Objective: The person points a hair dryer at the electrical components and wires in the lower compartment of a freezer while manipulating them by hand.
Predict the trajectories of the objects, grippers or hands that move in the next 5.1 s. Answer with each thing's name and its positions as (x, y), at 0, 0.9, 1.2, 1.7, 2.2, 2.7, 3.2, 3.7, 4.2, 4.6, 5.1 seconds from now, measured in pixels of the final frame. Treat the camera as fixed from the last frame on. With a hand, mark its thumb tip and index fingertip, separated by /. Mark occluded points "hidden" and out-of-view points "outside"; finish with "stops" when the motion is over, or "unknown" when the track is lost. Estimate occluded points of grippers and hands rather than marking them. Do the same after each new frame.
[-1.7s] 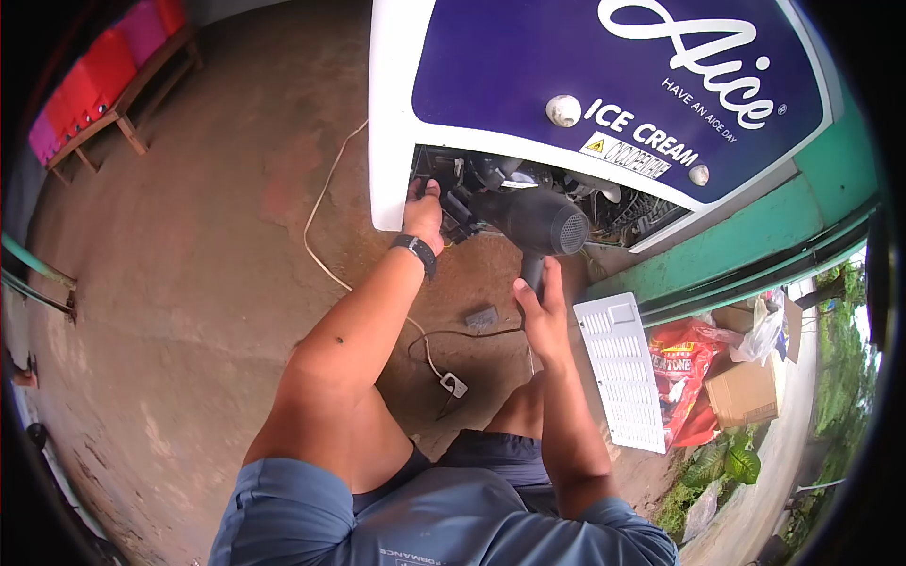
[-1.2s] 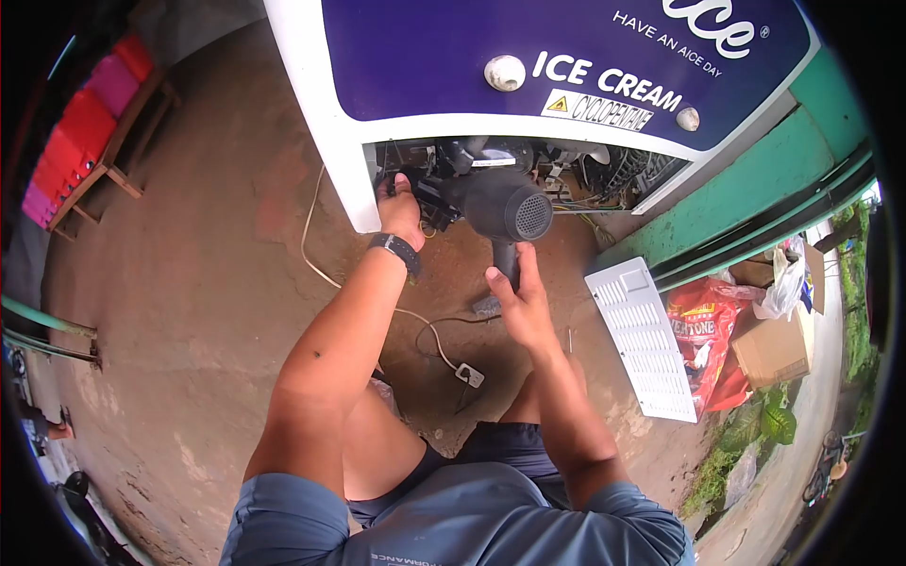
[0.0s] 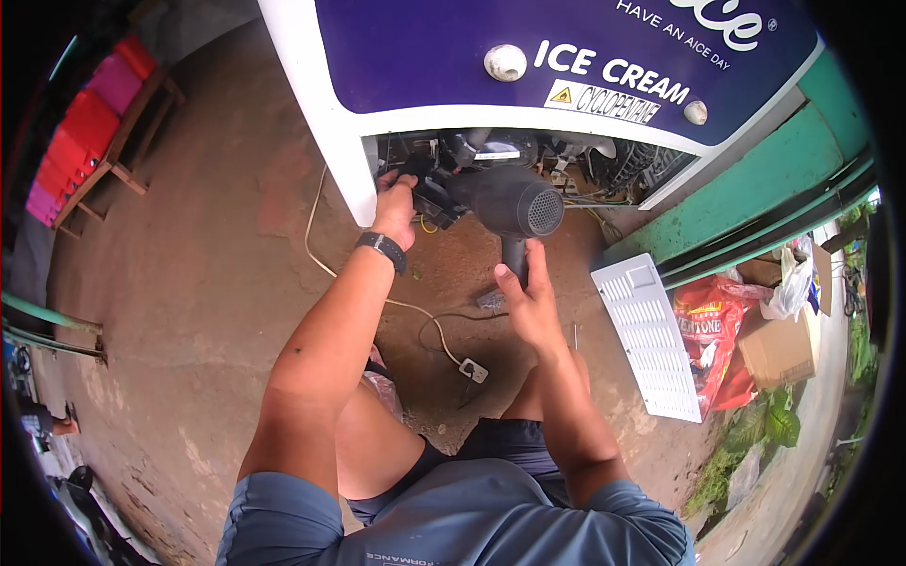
black hair dryer: (511, 202) (558, 202) (547, 203) (545, 202) (546, 200) (548, 202) (542, 207) (542, 201) (541, 199) (539, 199) (533, 196)
black electrical component with wires: (432, 202) (430, 194) (428, 197) (431, 200) (429, 198) (418, 199) (416, 203) (412, 198) (409, 201) (404, 201) (415, 207)
left hand: (414, 176)/(401, 169) (407, 179)/(401, 163) (409, 177)/(403, 161) (411, 170)/(408, 169) (407, 168)/(415, 175) (395, 164)/(407, 175) (395, 167)/(415, 174) (398, 169)/(413, 176) (396, 175)/(408, 176) (394, 175)/(402, 175) (405, 184)/(414, 181)
right hand: (500, 267)/(514, 239) (542, 257)/(550, 230) (533, 262)/(539, 232) (534, 261)/(539, 227) (533, 259)/(539, 226) (533, 261)/(538, 229) (528, 267)/(532, 235) (531, 265)/(540, 229) stops

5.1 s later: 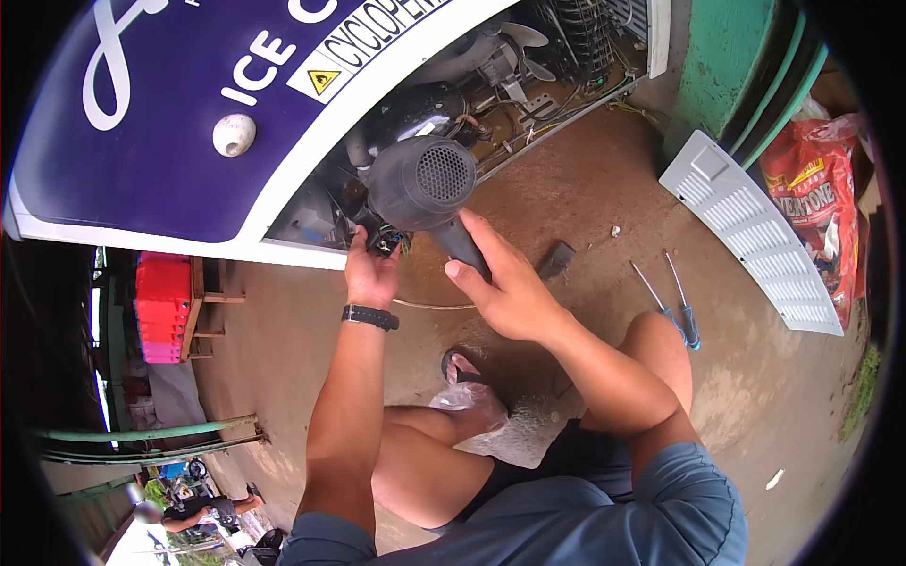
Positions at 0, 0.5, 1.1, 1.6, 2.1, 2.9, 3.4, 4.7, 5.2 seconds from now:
black hair dryer: (422, 184) (422, 190) (374, 191) (340, 216) (406, 211) (398, 298) (419, 246) (409, 286) (439, 263)
black electrical component with wires: (384, 238) (388, 238) (393, 232) (397, 229) (382, 232) (371, 220) stops
left hand: (357, 226)/(369, 214) (368, 234)/(376, 226) (372, 233)/(375, 221) (377, 232)/(373, 224) (360, 233)/(370, 228) (351, 229)/(373, 228) stops
right hand: (453, 267)/(457, 207) (441, 276)/(450, 221) (411, 276)/(416, 212) (383, 280)/(379, 222) (430, 294)/(441, 251) (438, 346)/(423, 301) (453, 312)/(449, 262) (451, 339)/(437, 290) (466, 322)/(462, 279)

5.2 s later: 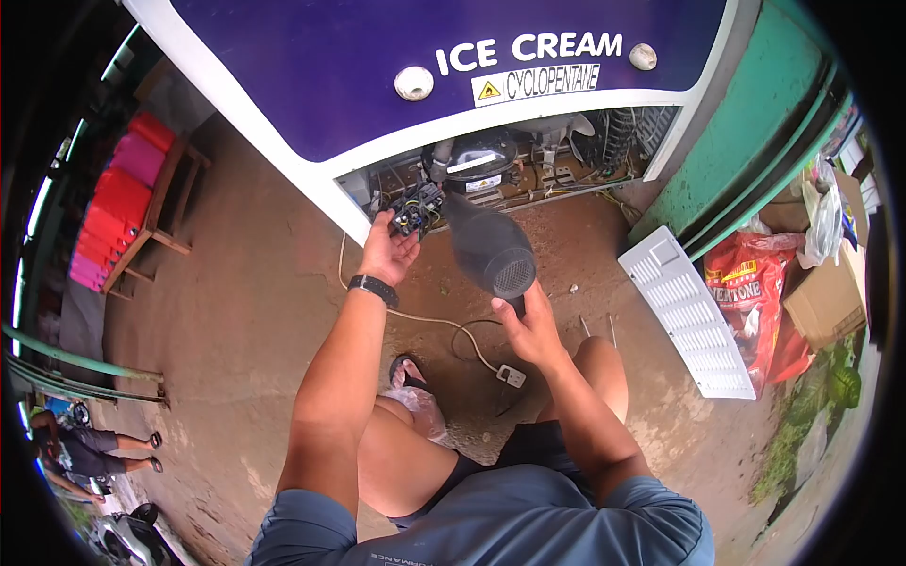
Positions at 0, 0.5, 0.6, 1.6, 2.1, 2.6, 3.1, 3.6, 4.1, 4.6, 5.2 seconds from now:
black hair dryer: (491, 252) (436, 301) (435, 302) (453, 289) (496, 254) (486, 248) (481, 208) (480, 203) (464, 199) (454, 223) (370, 213)
left hand: (389, 209)/(402, 217) (393, 209)/(406, 216) (395, 209)/(408, 216) (398, 214)/(404, 220) (399, 216)/(404, 221) (411, 225)/(397, 210) (414, 227)/(391, 212) (413, 228)/(391, 212) (412, 228)/(390, 213) (410, 230)/(390, 213) (410, 215)/(416, 218)
right hand: (498, 301)/(505, 268) (465, 340)/(466, 299) (466, 337)/(467, 298) (477, 328)/(478, 286) (496, 303)/(504, 273) (489, 297)/(495, 270) (484, 266)/(497, 237) (478, 262)/(491, 232) (470, 256)/(482, 224) (468, 277)/(478, 240) (409, 258)/(409, 214)

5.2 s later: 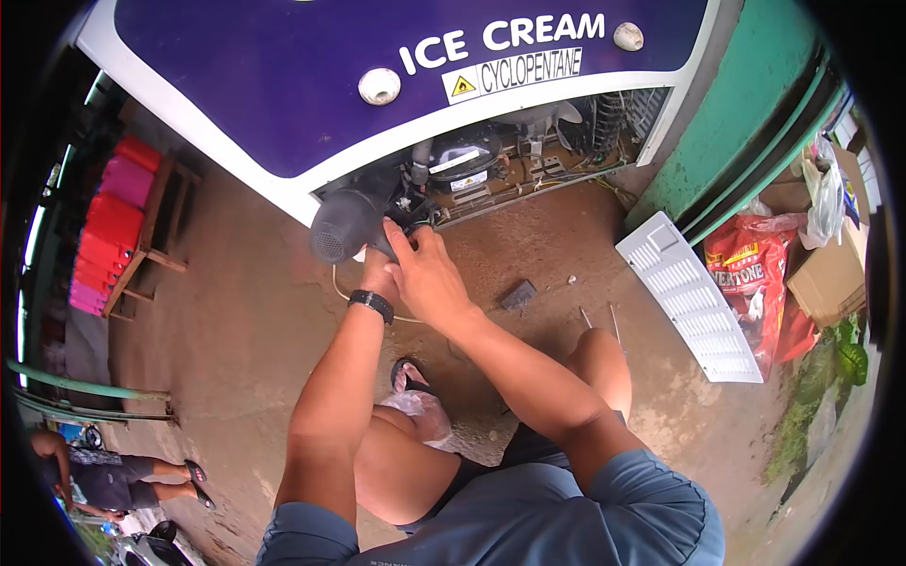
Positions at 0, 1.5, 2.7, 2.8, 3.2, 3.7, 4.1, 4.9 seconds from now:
black hair dryer: (350, 225) (374, 257) (372, 262) (373, 266) (361, 261) (365, 251) (392, 232) (357, 262)
black electrical component with wires: hidden (410, 215) (415, 217) (423, 214) (428, 222) (428, 219) (423, 220) (412, 222)
left hand: (395, 221)/(401, 223) (410, 245)/(409, 231) (387, 254)/(392, 239) (411, 256)/(409, 241) (416, 253)/(416, 239) (411, 243)/(403, 231) (412, 261)/(409, 254) (397, 242)/(399, 240)
right hand: (394, 268)/(390, 223) (411, 284)/(396, 245) (413, 290)/(400, 249) (410, 290)/(397, 250) (398, 290)/(385, 250) (400, 283)/(389, 244) (412, 267)/(406, 231) (396, 293)/(384, 254)

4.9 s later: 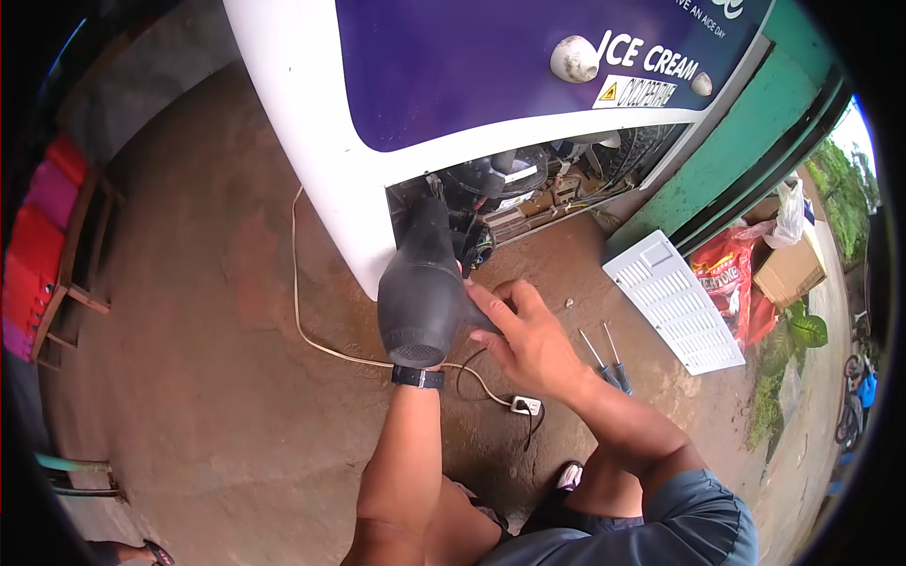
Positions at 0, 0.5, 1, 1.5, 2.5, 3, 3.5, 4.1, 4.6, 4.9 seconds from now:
black hair dryer: (422, 300) (422, 291) (428, 288) (425, 282) (426, 282) (430, 286) (481, 252) (498, 257) (524, 223) (533, 236)
black electrical component with wires: (476, 245) (476, 238) (476, 238) (477, 240) (475, 242) (476, 242) (455, 243) (430, 243) (446, 243) (445, 243)
left hand: (460, 271)/(453, 268) (465, 253)/(462, 260) (461, 254)/(461, 258) (460, 262)/(458, 259) (460, 249)/(458, 257) (460, 250)/(460, 255) (461, 267)/(447, 257) (456, 254)/(443, 264) stops
right hand: (482, 336)/(473, 286) (480, 335)/(473, 284) (483, 333)/(478, 280) (484, 328)/(478, 274) (484, 335)/(480, 278) (489, 337)/(486, 281) (507, 317)/(515, 263) (507, 318)/(512, 289) (525, 292)/(528, 255) (538, 305)/(539, 269)

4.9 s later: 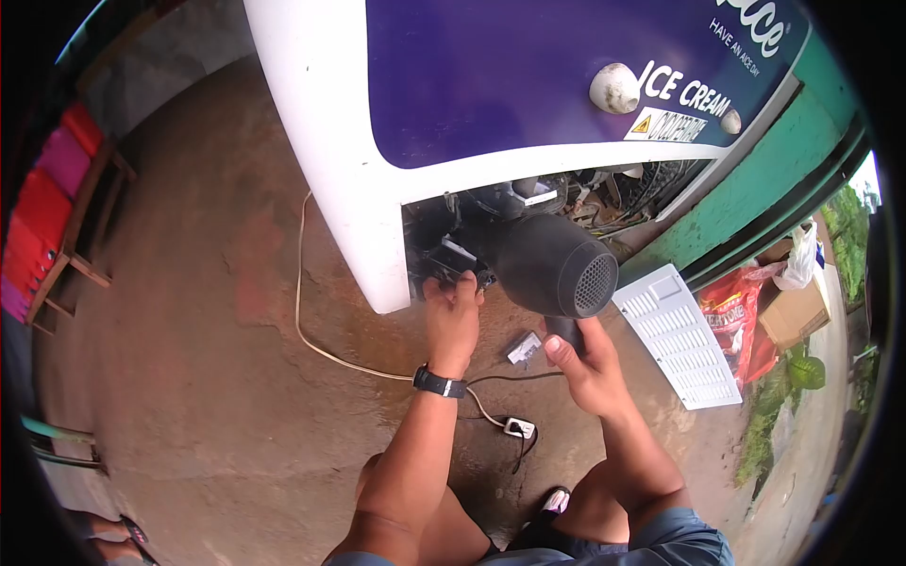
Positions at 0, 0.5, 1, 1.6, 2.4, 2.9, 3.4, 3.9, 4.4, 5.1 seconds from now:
black hair dryer: (549, 266) (555, 279) (560, 290) (573, 281) (573, 276) (567, 265) (562, 263) (556, 259) (565, 252) (559, 248)

